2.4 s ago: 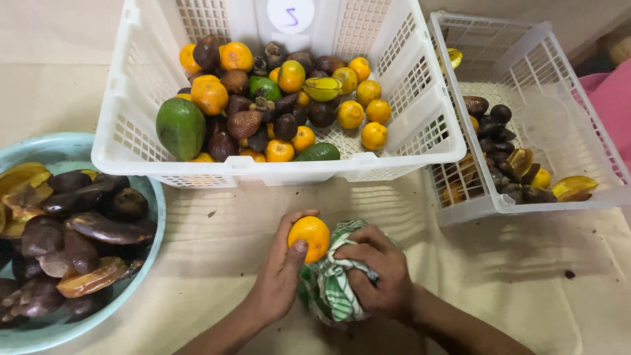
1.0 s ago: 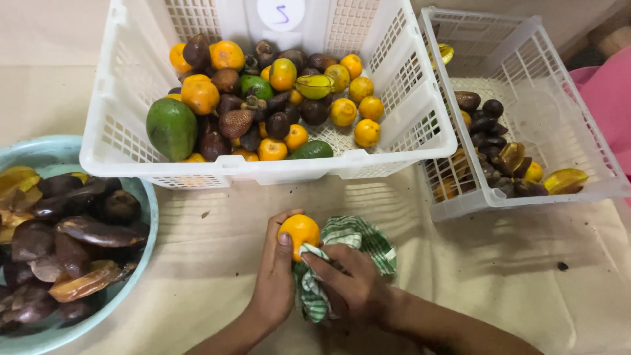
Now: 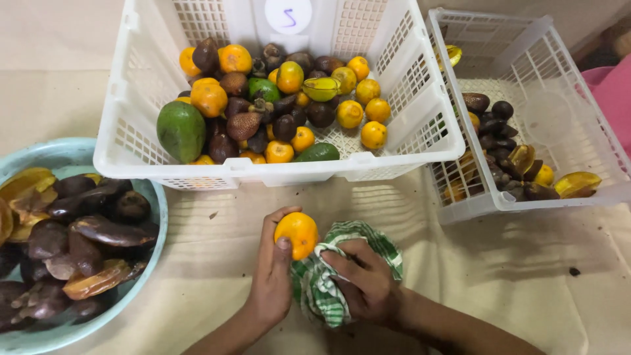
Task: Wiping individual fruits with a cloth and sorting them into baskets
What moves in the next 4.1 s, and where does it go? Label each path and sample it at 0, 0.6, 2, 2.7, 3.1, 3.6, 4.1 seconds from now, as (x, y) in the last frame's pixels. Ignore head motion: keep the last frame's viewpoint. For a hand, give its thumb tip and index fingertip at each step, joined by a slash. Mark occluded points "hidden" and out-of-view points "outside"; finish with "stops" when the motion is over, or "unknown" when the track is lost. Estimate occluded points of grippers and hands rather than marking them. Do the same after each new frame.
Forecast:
bright orange tangerine: (297, 235) (304, 240) (309, 241) (312, 251) (314, 254) (316, 256) (320, 257)
green and white striped cloth: (340, 270) (343, 263) (342, 267) (349, 265) (350, 270) (338, 291) (342, 289)
left hand: (279, 237)/(295, 212) (291, 238)/(305, 218) (301, 232)/(317, 224) (311, 250)/(321, 237) (334, 264)/(327, 238) (320, 256)/(324, 237) (329, 268)/(323, 236)
right hand: (341, 275)/(328, 254) (332, 268)/(317, 252) (335, 253)/(334, 243) (329, 266)/(322, 253) (343, 260)/(327, 247) (340, 247)/(328, 232) (341, 239)/(331, 230)

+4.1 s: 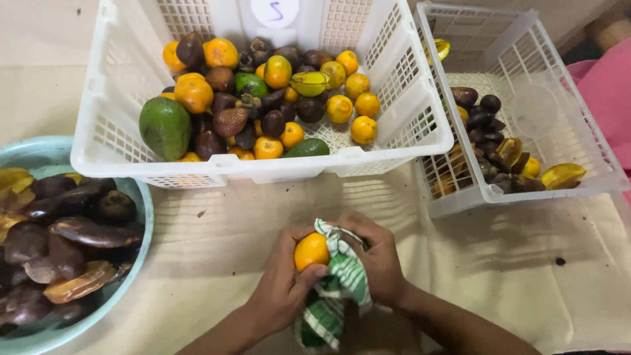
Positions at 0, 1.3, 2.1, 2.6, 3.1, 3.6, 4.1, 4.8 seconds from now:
bright orange tangerine: (312, 253) (300, 252) (302, 257) (294, 267) (295, 264) (293, 257) (297, 249) (305, 240)
left hand: (320, 265)/(315, 233) (301, 255)/(301, 240) (303, 257)/(305, 236) (271, 257)/(284, 235) (277, 252)/(288, 232) (271, 242)/(286, 225) (269, 225)/(280, 222) (308, 252)/(304, 222)
right hand: (332, 236)/(322, 227) (324, 255)/(316, 242) (328, 250)/(315, 239) (312, 291)/(302, 274) (307, 288)/(300, 274) (311, 301)/(297, 285) (312, 277)/(305, 262) (325, 266)/(317, 255)

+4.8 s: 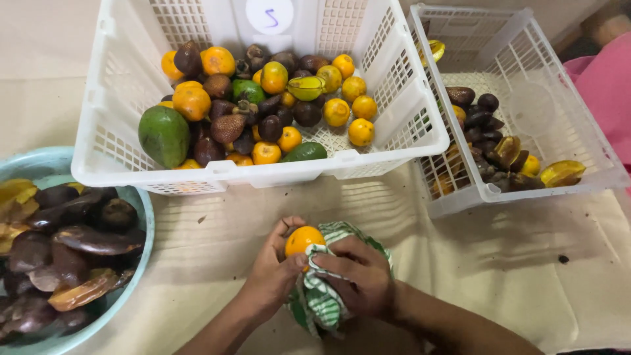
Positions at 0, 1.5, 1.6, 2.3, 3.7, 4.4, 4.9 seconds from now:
bright orange tangerine: (305, 245) (309, 245) (309, 245) (300, 246) (310, 251) (299, 259) (294, 256)
green and white striped cloth: (330, 278) (343, 289) (342, 285) (340, 293) (349, 258) (342, 277) (338, 278)
left hand: (307, 256)/(303, 226) (320, 263)/(312, 217) (313, 259)/(322, 225) (315, 270)/(299, 229) (296, 241)/(313, 228) (287, 239)/(298, 229) (271, 227)/(293, 232)
right hand: (324, 270)/(316, 260) (339, 240)/(327, 226) (333, 259)/(328, 244) (328, 264)/(316, 251) (320, 286)/(309, 269) (336, 251)/(323, 240) (328, 260)/(322, 247)

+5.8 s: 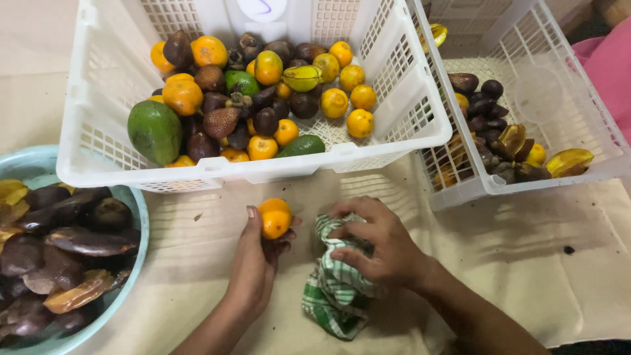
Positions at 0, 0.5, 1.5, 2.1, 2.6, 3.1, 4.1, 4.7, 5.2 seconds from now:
bright orange tangerine: (274, 219) (304, 235) (318, 231) (318, 225) (317, 231) (329, 231) (318, 237) (318, 236) (312, 244)
left hand: (249, 208)/(284, 209) (307, 250)/(301, 210) (315, 250)/(309, 219) (318, 249)/(303, 206) (316, 253)/(299, 223) (323, 261)/(305, 239) (329, 261)/(306, 218) (328, 260)/(312, 218) (318, 256)/(303, 231)
right hand: (332, 254)/(333, 239) (341, 234)/(329, 215) (332, 249)/(319, 203) (327, 251)/(323, 211) (330, 251)/(325, 199) (353, 220)/(334, 209) (335, 257)/(329, 221) (333, 248)/(326, 224) (324, 264)/(318, 219)

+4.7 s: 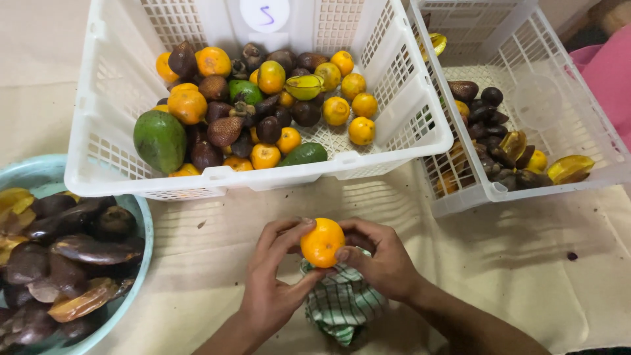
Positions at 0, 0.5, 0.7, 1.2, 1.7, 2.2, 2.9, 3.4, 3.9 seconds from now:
bright orange tangerine: (321, 243) (315, 251) (321, 245) (320, 239) (333, 142) (246, 70) (249, 86) stops
green and white striped cloth: (342, 298) (342, 298) (342, 298) (342, 298) (354, 284) stops
dull yellow-orange tangerine: (460, 110) (460, 110) (460, 110) (460, 110) (460, 110) (460, 110) (460, 110) (482, 87) (505, 61)
left hand: (331, 266)/(315, 225) (321, 263)/(306, 238) (331, 281)/(310, 227) (322, 261)/(309, 226) (360, 308)/(358, 254) (335, 298)/(353, 274) (337, 305)/(352, 272) (337, 301)/(352, 272) (354, 313)/(356, 263)
right hand: (337, 254)/(329, 231) (327, 271)/(321, 226) (333, 263)/(329, 228) (324, 283)/(326, 211) (337, 177)/(358, 119) (250, 84)/(242, 54) (410, 22)/(408, 9) (467, 118)/(443, 102) (494, 85)/(510, 47)

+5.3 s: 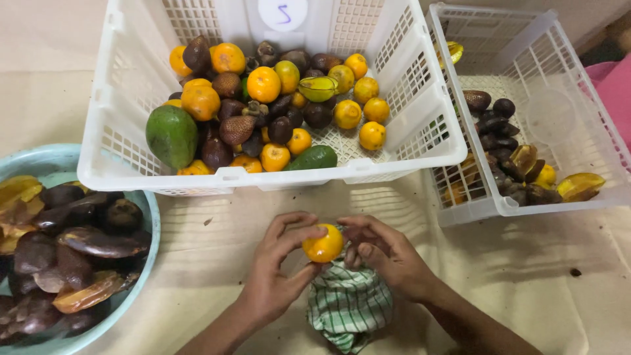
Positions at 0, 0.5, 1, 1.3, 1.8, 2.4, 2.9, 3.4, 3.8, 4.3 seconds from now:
green and white striped cloth: (349, 301) (349, 301) (349, 301) (349, 301) (349, 301) (349, 301) (349, 301) (349, 301) (348, 293) (357, 275)
dull yellow-orange tangerine: (322, 243) (333, 249) (336, 253) (340, 253) (337, 254) (338, 250) (338, 250) (319, 239) (311, 232) (316, 237)
left hand: (323, 262)/(325, 233) (343, 292)/(322, 234) (336, 276)/(326, 236) (332, 270)/(334, 250) (336, 275)/(324, 235) (333, 272)/(330, 246) (337, 272)/(324, 238) (314, 254)/(310, 222) (307, 245)/(303, 214) (315, 252)/(309, 219)
right hand: (361, 249)/(339, 222) (346, 269)/(343, 229) (339, 283)/(350, 245) (351, 275)/(340, 223) (341, 278)/(344, 241) (346, 274)/(341, 227) (342, 268)/(345, 243) (349, 270)/(351, 253) (349, 289)/(367, 279) (394, 236)/(382, 226)

